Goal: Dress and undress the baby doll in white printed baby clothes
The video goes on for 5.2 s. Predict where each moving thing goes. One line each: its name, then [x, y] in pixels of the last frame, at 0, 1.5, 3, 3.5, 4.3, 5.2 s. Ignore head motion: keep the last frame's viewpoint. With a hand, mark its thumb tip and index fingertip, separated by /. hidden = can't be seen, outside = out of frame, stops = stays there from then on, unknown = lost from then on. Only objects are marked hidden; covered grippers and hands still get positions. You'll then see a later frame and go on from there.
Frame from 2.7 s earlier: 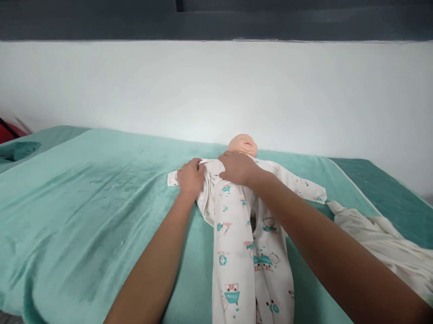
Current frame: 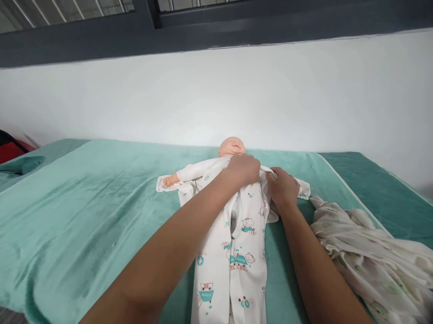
baby doll: [227, 169] [213, 164] [216, 187] stops
white pants with teal prints: [231, 248] [231, 248] [213, 238] [215, 254] [218, 271] [215, 259]
white baby shirt with teal prints: [269, 187] [261, 196] stops
left hand: [256, 176]/[253, 174] [240, 167]/[246, 160] [209, 173]/[208, 174] [201, 174]/[198, 184] [197, 214]/[192, 201] [196, 202]/[190, 207]
right hand: [271, 173]/[268, 170] [283, 174]/[285, 168] [227, 181]/[230, 167] [224, 183]/[234, 185] [239, 215]/[244, 207] [235, 213]/[240, 211]

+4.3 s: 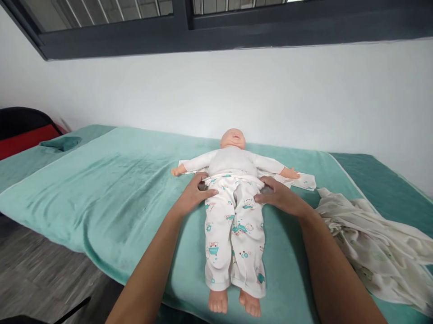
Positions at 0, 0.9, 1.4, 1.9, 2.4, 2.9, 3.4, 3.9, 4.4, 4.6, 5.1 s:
white pants with teal prints: [234, 229] [234, 220] [233, 226] [233, 224] [232, 222] [233, 228] [236, 230] [235, 254] [232, 232] [232, 217] [215, 223]
left hand: [216, 190]/[211, 181] [215, 181]/[210, 184] [220, 187]/[209, 192] [218, 200]/[211, 196] [218, 220]/[213, 202] [217, 229]/[210, 221] [223, 276]/[224, 224] [222, 288]/[222, 251] [187, 212]/[218, 222] [171, 167]/[218, 205] [188, 228]/[177, 203]
right hand: [251, 194]/[256, 189] [248, 192]/[252, 192] [245, 197]/[255, 205] [246, 208]/[253, 209] [242, 238]/[248, 219] [243, 234]/[254, 241] [231, 271]/[245, 237] [233, 289]/[237, 280] [252, 268]/[241, 265] unknown

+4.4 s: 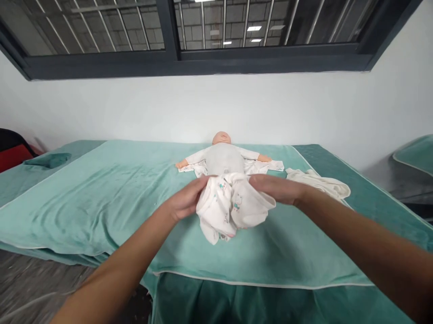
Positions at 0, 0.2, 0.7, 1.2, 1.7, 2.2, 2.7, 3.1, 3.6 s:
baby doll: [224, 160] [224, 160] [224, 160] [224, 160] [224, 160] [222, 167] [226, 160] [177, 148] [162, 152]
white pants with teal prints: [231, 205] [231, 191] [220, 197] [214, 174] [199, 184] [194, 215] [199, 213] stops
left hand: [209, 174]/[224, 186] [203, 145]/[225, 172] [219, 166]/[208, 163] [182, 122]/[174, 129] [205, 158]/[204, 151] [198, 178]/[194, 166] [221, 156]/[222, 160] [170, 143]/[174, 150] [153, 149]/[153, 155]
right hand: [248, 184]/[242, 199] [249, 152]/[238, 176] [236, 158]/[252, 156] [233, 145]/[251, 141] [206, 107]/[209, 119] [213, 153]/[215, 143] [222, 139]/[231, 140] [185, 130]/[191, 131] [175, 136]/[179, 136]

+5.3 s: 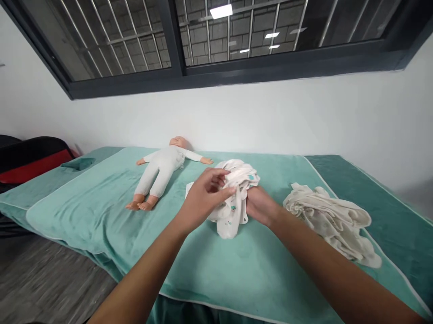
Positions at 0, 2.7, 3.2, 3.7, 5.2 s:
white baby shirt with faint prints: [325, 216] [325, 216] [325, 216] [311, 207] [227, 182]
crumpled white garment with green prints: [342, 236] [342, 236] [342, 236] [337, 224] [310, 228]

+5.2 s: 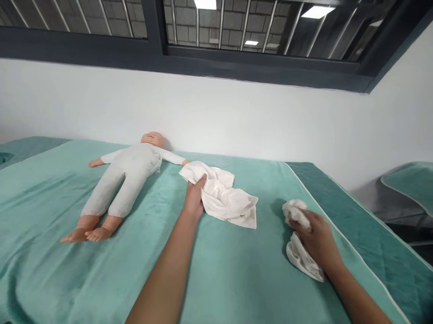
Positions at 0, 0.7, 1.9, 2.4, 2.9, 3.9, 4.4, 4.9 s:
white baby shirt with faint prints: [220, 195] [199, 224] [196, 225] [206, 217] [212, 219] [212, 203] stops
left hand: [206, 174]/[202, 167] [216, 210]/[208, 217] [127, 182]/[153, 170] [142, 177]/[153, 168] [200, 203]/[202, 197] [197, 180]/[189, 179] [197, 180]/[189, 181] [207, 189]/[202, 180]
right hand: [300, 213]/[302, 206] [239, 212]/[241, 178] [268, 178]/[254, 168] [271, 178]/[261, 174] [217, 202]/[223, 193] [225, 182]/[233, 173] [225, 181]/[231, 174] [218, 187]/[224, 178]

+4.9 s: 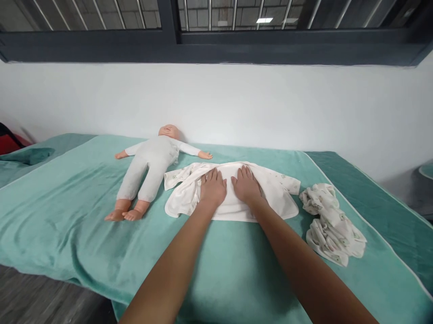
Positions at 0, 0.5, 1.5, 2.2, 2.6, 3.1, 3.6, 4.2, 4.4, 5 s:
left hand: [223, 178]/[218, 170] [226, 199]/[225, 193] [222, 208]/[217, 217] [282, 222]/[279, 198] [277, 220]/[271, 220] [256, 208]/[255, 217] [177, 200]/[172, 200] [221, 216]/[217, 210] [211, 214]/[206, 223] [192, 189]/[188, 178]
right hand: [234, 177]/[240, 169] [243, 199]/[240, 193] [291, 183]/[298, 182] [278, 180]/[273, 175] [280, 177]/[279, 175] [240, 181]/[236, 175] [204, 176]/[203, 174] [220, 171]/[217, 168] [212, 170]/[215, 170] [221, 173]/[220, 170]

